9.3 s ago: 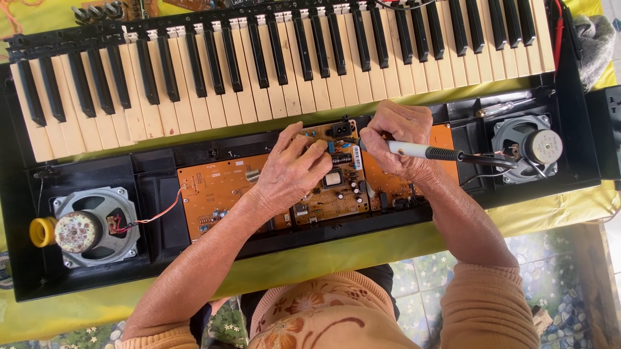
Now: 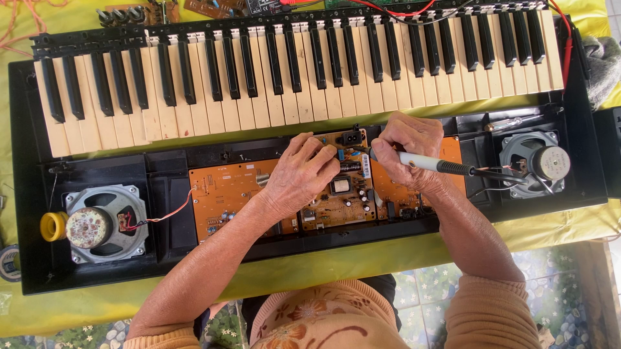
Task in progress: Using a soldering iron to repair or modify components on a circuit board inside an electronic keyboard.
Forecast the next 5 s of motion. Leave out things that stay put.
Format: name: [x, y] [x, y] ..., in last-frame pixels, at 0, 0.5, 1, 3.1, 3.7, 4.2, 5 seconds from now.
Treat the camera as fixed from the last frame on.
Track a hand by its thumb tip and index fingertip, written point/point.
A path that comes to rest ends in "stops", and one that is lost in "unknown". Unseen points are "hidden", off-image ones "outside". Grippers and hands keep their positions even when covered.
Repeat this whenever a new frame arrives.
white and grey soldering iron: [415, 161] [415, 161] [408, 185] [395, 182] [426, 180] [399, 206] [401, 227]
right hand: [375, 135]/[387, 152] [375, 135]/[386, 151] [366, 152]/[379, 167] [374, 174]/[379, 174] [407, 178]/[407, 171] [378, 193]/[380, 190] [382, 205]/[382, 210]

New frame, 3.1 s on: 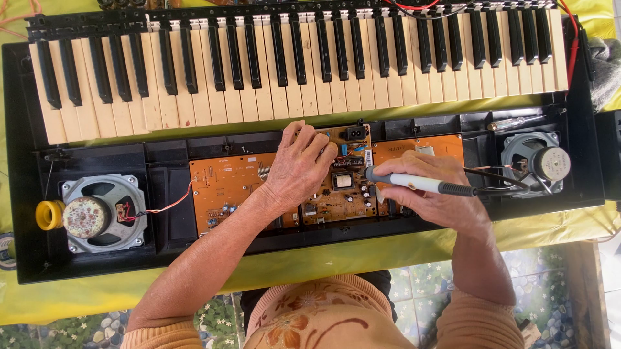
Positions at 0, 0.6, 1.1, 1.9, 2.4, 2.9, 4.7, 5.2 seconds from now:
white and grey soldering iron: [408, 181] [438, 180] [410, 206] [410, 227] [408, 226] [413, 232] [424, 241] [426, 223]
left hand: [335, 150]/[331, 153] [332, 148]/[333, 153] [333, 147]/[332, 154] [332, 148]/[331, 155] [335, 148]/[332, 154] [342, 162]/[336, 156] [345, 240]/[343, 216] [345, 189]/[350, 153]
right hand: [387, 172]/[392, 173] [419, 178]/[419, 171] [390, 192]/[392, 189] [392, 204]/[391, 209] [388, 216]/[392, 207] [392, 221]/[396, 212] [414, 230]/[415, 227] [411, 208]/[410, 207]

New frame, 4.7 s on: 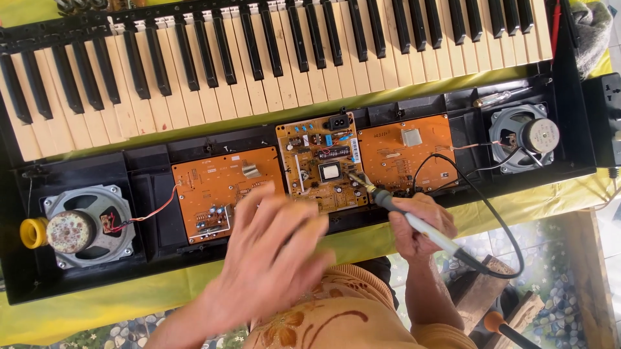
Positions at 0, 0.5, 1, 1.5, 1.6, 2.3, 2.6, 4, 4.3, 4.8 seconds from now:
white and grey soldering iron: [410, 219] [411, 201] [405, 196] [407, 193] [407, 192] [407, 194] [405, 194] [402, 189] [405, 190] [407, 187]
left hand: [329, 228]/[323, 204] [328, 176]/[328, 139] [332, 180]/[327, 141] [333, 178]/[328, 140] stops
right hand: [400, 209]/[401, 206] [394, 188]/[394, 186] [389, 185]/[391, 183] [391, 181]/[393, 181] [392, 181]/[393, 181] [393, 185]/[394, 181] [390, 186]/[391, 179] [386, 181]/[388, 178] [391, 181]/[394, 179] [393, 180]/[393, 177]

